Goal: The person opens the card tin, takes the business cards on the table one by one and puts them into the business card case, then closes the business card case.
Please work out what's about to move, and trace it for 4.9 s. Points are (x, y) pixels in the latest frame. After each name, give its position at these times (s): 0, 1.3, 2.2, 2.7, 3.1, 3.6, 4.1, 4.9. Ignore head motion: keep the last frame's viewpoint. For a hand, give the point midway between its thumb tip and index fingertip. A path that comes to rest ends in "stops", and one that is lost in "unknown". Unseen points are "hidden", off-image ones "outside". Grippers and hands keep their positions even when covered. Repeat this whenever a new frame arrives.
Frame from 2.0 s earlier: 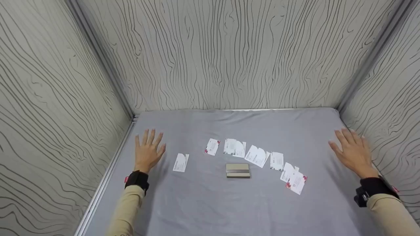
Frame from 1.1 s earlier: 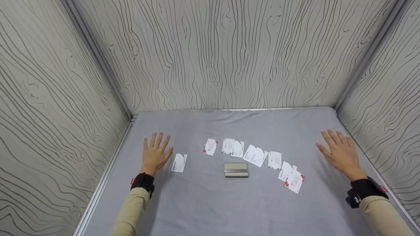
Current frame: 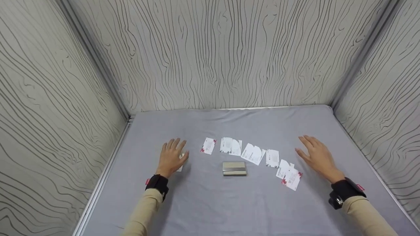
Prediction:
left hand: (192, 152) (215, 161) (226, 171) (229, 175) (229, 174) (227, 175) stops
right hand: (303, 149) (273, 166) (255, 174) (251, 177) stops

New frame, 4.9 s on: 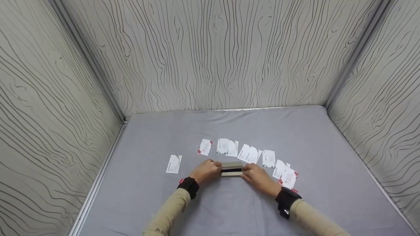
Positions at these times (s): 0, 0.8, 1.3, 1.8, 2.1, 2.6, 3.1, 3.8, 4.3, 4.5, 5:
right hand: (247, 180) (247, 181) (247, 180) (247, 181) (247, 181) (247, 180) (261, 173) (281, 175) (287, 175) (288, 177) (289, 180)

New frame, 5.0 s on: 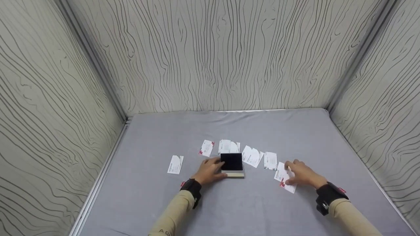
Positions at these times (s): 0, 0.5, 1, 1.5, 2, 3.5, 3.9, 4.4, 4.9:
business card with red corners: (289, 183) (290, 183) (290, 182) (289, 179) (288, 180) (260, 168) (247, 161) (232, 162) (232, 165)
right hand: (291, 183) (290, 182) (291, 182) (292, 174) (293, 175) (269, 165) (259, 163) (245, 164) (243, 166)

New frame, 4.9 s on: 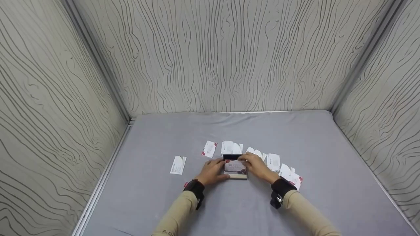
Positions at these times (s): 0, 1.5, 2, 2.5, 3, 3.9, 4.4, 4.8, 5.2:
right hand: (246, 167) (245, 174) (247, 175) (259, 173) (277, 177) (293, 184) stops

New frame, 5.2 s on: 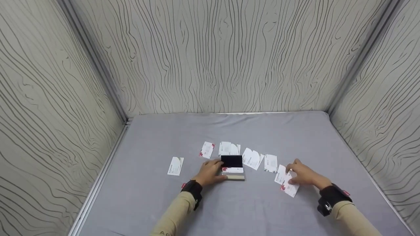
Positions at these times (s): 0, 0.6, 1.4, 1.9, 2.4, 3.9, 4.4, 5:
business card with red corners: (291, 186) (286, 178) (263, 169) (251, 167) (240, 164) (233, 168) stops
right hand: (292, 184) (291, 172) (273, 167) (263, 169) (252, 166) (244, 169) (242, 175) (242, 178)

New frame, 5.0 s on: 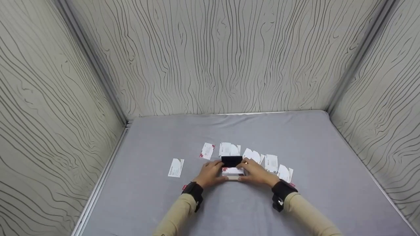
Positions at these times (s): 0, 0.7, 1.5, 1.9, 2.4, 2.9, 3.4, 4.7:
right hand: (242, 179) (242, 180) (249, 177) (265, 178) (278, 180) (285, 180) (286, 182) (288, 172)

